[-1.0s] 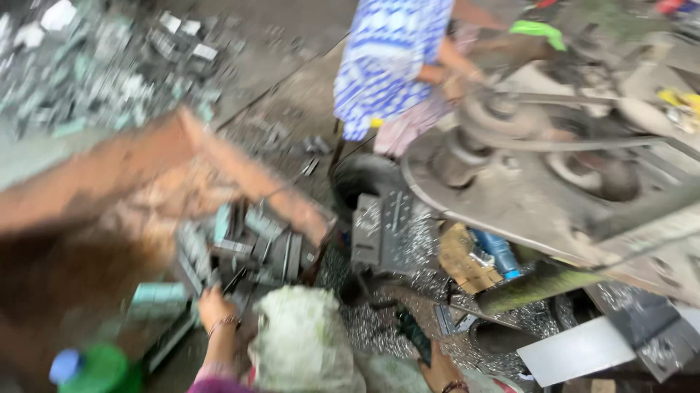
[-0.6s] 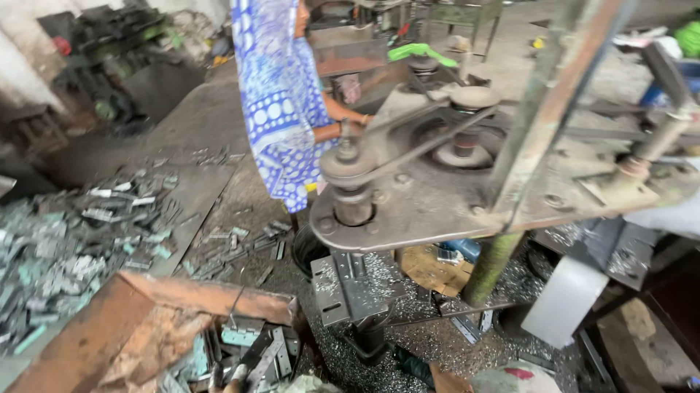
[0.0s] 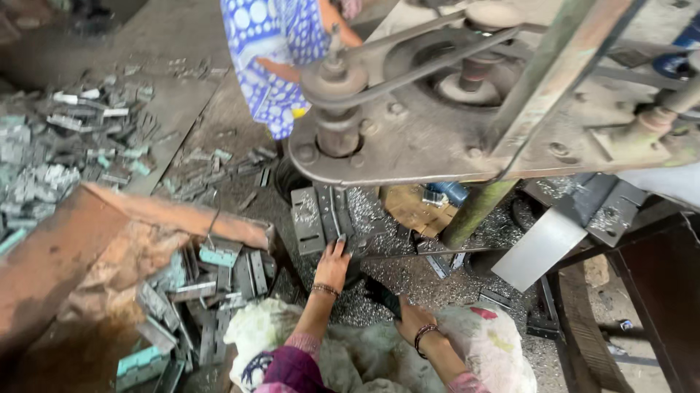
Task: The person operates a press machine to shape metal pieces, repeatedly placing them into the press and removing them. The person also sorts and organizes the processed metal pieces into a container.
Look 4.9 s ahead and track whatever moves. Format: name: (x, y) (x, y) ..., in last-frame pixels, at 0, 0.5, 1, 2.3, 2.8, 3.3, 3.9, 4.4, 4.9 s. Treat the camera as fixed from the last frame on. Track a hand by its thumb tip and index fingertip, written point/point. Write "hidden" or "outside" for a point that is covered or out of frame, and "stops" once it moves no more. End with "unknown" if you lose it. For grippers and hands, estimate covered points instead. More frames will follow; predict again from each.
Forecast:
steel hinge: (334, 215) (342, 215) (337, 209) (338, 204) (336, 200) (335, 195) (337, 193) (342, 238) (345, 236)
left hand: (347, 260)/(347, 256) (340, 253)/(340, 250) (343, 251)/(339, 250) (339, 237)/(336, 234) (333, 223)/(331, 221) (335, 213)/(331, 209) (334, 215)/(329, 209) (337, 272)/(335, 266) (330, 244)/(325, 240)
right hand: (399, 320)/(404, 302) (399, 317)/(406, 300) (396, 325)/(403, 309) (394, 325)/(401, 307) (392, 326)/(400, 306) (403, 320)/(411, 301) (398, 329)/(407, 303) (399, 322)/(407, 305) (383, 273)/(393, 251)

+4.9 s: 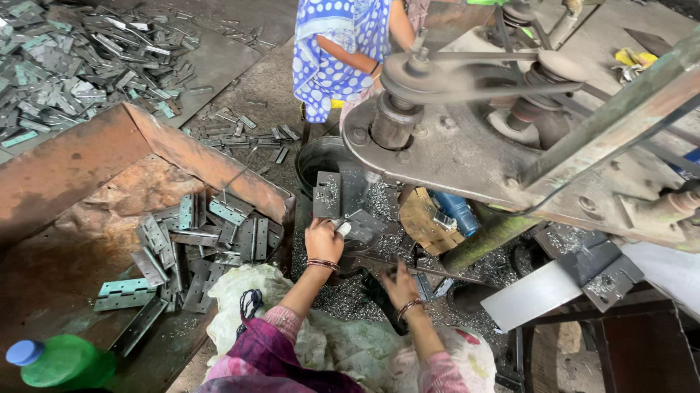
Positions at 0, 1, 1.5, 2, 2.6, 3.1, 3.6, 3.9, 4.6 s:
steel hinge: (359, 227) (354, 218) (358, 218) (354, 202) (355, 201) (357, 198) (355, 190) (350, 189) hidden
black machine lever handle: (377, 295) (366, 281) (374, 309) (378, 295) (380, 294) (375, 306) (373, 309) (379, 301) (395, 297)
left hand: (342, 231)/(338, 226) (348, 248)/(346, 238) (350, 241)/(346, 238) (350, 224)/(346, 224) (351, 234)/(348, 230) (351, 229)/(347, 225) (344, 218)/(343, 212) (343, 220)/(337, 212) (266, 254)/(253, 245)
right hand: (383, 273)/(396, 255) (369, 273)/(373, 250) (383, 326)/(393, 314) (387, 321)/(400, 307) (389, 322)/(401, 311) (382, 328)/(394, 311) (372, 333)/(384, 314) (380, 326)/(396, 306) (401, 321)/(413, 300)

